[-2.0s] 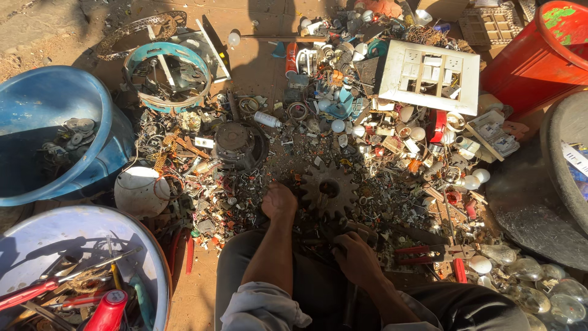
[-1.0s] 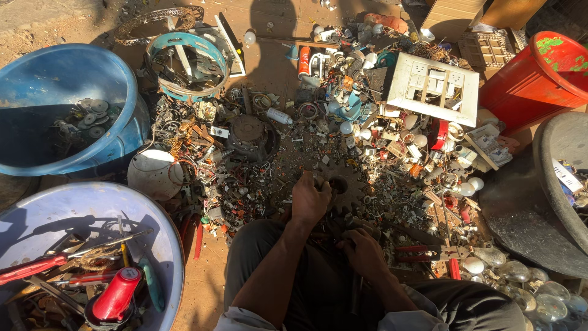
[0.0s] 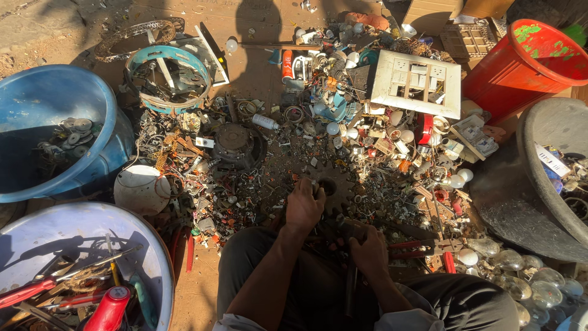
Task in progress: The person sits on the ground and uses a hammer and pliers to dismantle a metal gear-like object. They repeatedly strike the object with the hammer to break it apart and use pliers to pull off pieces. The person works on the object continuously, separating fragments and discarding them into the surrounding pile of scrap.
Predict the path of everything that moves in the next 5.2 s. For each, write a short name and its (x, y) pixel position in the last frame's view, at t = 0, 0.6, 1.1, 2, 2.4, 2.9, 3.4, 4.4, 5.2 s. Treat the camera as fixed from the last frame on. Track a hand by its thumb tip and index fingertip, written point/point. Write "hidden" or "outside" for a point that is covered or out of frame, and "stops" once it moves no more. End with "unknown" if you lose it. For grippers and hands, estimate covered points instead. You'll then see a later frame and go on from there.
steel-headed hammer: (354, 246) (358, 250) (378, 209) (352, 208) (388, 214) (372, 224) (366, 223) (343, 252) (343, 261)
small rusty metal part: (313, 188) (320, 188) (321, 193) (329, 201) (329, 191) (315, 184) (319, 180) (323, 192) (313, 201)
left hand: (323, 189)/(313, 189) (326, 195)/(318, 196) (326, 197)/(321, 195) (330, 202)/(324, 205) (331, 196)/(326, 194) (319, 184)/(312, 186) (324, 193)/(316, 193) (301, 208)/(293, 207) (323, 205)/(323, 199)
right hand: (350, 239)/(363, 227) (356, 238)/(352, 242) (368, 236)/(383, 206) (356, 233)/(362, 200) (381, 245)/(397, 214) (365, 248)/(380, 227) (360, 246)/(374, 223) (337, 274)/(350, 252) (392, 223)/(398, 221)

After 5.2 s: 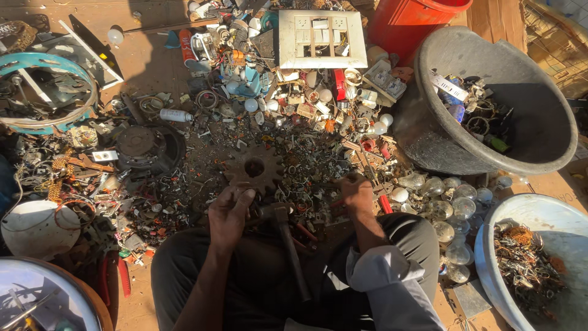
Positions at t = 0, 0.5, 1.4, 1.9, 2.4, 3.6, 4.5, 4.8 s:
small rusty metal part: (239, 192) (232, 209) (222, 200) (226, 193) (228, 190) (229, 192) (235, 190) (235, 193)
pliers with pink and black handles: (301, 235) (301, 235) (301, 235) (301, 235) (292, 232) (272, 254) (232, 254) (237, 254)
red-handled metal snips: (347, 202) (340, 207) (297, 234) (309, 207) hidden hidden (320, 212) (320, 212)
left hand: (248, 194)/(248, 187) (210, 191)/(226, 187) (210, 188)/(216, 179) (213, 177)/(221, 174) (215, 183)/(223, 179) (214, 179)/(223, 175) (234, 177)/(236, 179) (228, 179)/(230, 183)
right hand: (327, 188)/(334, 184) (358, 190)/(364, 194) (313, 238)/(314, 227) (311, 222)/(317, 211) (314, 226)/(319, 215) (311, 257)/(301, 244) (268, 276)/(266, 264) (269, 277)/(264, 268)

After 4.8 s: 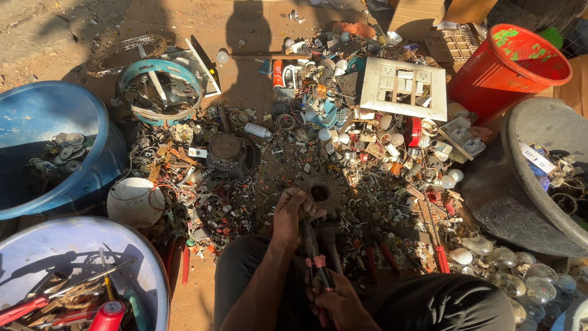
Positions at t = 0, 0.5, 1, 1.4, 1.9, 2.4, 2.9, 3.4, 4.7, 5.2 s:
small rusty metal part: (302, 208) (317, 211) (320, 214) (319, 212) (315, 212) (300, 213) (309, 211) (307, 208) (297, 212) (282, 205)
pliers with pink and black handles: (316, 262) (331, 261) (332, 271) (335, 273) (337, 265) (335, 264) (335, 275) (352, 271) (326, 253) (343, 278)
left hand: (300, 193)/(302, 197) (315, 198)/(323, 199) (324, 205)/(316, 227) (319, 200)/(320, 226) (310, 194)/(316, 218) (281, 189)/(305, 197) (294, 198)/(314, 190) (290, 196)/(310, 192) (271, 192)/(297, 195) (255, 184)/(279, 187)
right hand: (319, 297)/(316, 286) (335, 293)/(333, 280) (342, 306)/(341, 291) (347, 313)/(346, 296) (344, 296)/(344, 280) (329, 287)/(329, 272) (347, 313)/(335, 296) (342, 299)/(343, 279) (334, 289)/(333, 257) (344, 305)/(348, 286)

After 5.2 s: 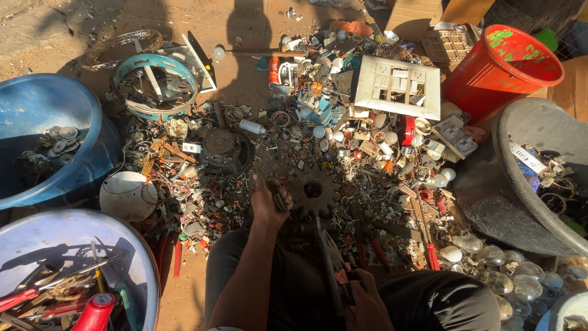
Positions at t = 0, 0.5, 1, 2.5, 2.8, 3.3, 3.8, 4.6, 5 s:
small rusty metal part: (279, 199) (293, 203) (299, 201) (288, 198) (288, 194) (297, 196) (299, 201) stops
pliers with pink and black handles: (339, 272) (324, 249) (317, 252) stops
thin screwdriver: hidden hidden hidden hidden hidden (339, 227) (310, 219) stops
left hand: (254, 177)/(277, 181) (271, 179)/(296, 185) (285, 178)/(303, 181) (278, 181)/(289, 185) (275, 182)/(291, 181) (284, 182)/(299, 185) (291, 187)/(304, 186) (286, 185)/(301, 187) (280, 189)/(294, 186)
right hand: (339, 299)/(343, 280) (324, 284)/(325, 270) (320, 283)/(327, 269) (336, 258)/(336, 261) (339, 261)/(339, 260) (342, 240)/(340, 230) (310, 225)/(311, 221) (302, 222)/(305, 223) (307, 223)/(311, 217)

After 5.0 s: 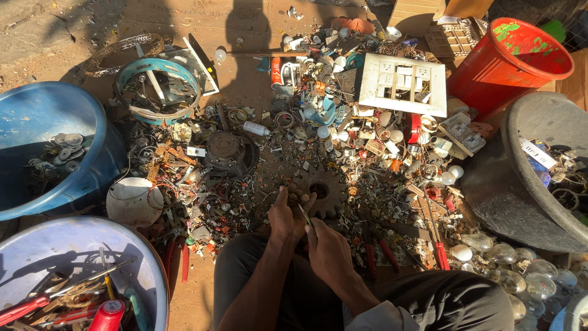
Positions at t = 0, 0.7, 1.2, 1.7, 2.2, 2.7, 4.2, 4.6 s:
steel-headed hammer: (335, 254) (335, 254) (335, 254) (335, 254) (335, 254) (335, 254) (342, 252) (332, 199)
small rusty metal part: (296, 205) (298, 206) (302, 206) (302, 210) (307, 212) (310, 219) (307, 199) (306, 200)
thin screwdriver: (308, 221) (307, 220) (308, 228) (314, 229) (315, 226) (323, 228) hidden hidden
left hand: (280, 191)/(294, 188) (286, 190)/(301, 187) (287, 190)/(307, 187) (281, 189)/(310, 209) (290, 194)/(312, 209) (293, 197)/(313, 215) (309, 206)/(307, 193) (307, 207)/(297, 181)
right hand: (308, 226)/(312, 219) (308, 222)/(312, 234) (307, 237)/(306, 234) (319, 239)/(314, 231) (320, 230)/(318, 224) (328, 229)/(322, 224) (335, 249)/(345, 242) (331, 214)/(339, 192)

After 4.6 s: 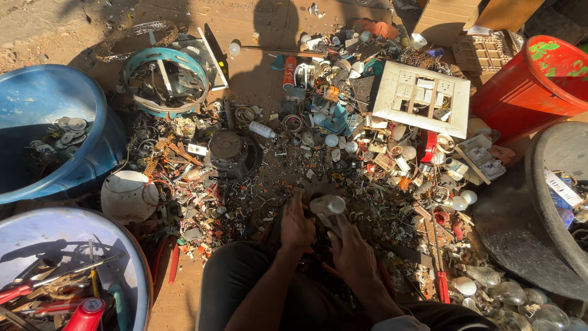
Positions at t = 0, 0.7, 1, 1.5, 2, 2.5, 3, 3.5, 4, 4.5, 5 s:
steel-headed hammer: (334, 221) (373, 223) (335, 217) (345, 216) (340, 221) (345, 206) (345, 208) (348, 224) stops
left hand: (309, 219)/(301, 191) (313, 218)/(300, 192) (311, 220)/(301, 195) (313, 217)/(305, 207) (307, 208)/(296, 207) (310, 217)/(300, 205) (308, 218)/(301, 206) (313, 222)/(302, 197) (307, 220)/(300, 197) (310, 216)/(301, 202) (310, 216)/(308, 200)
right hand: (333, 233)/(344, 210) (357, 234)/(363, 219) (335, 229)/(344, 210) (338, 233)/(348, 214) (339, 234)/(349, 217) (341, 216)/(350, 199) (342, 223)/(351, 204) (349, 229)/(357, 212) (346, 232)/(357, 214) stops

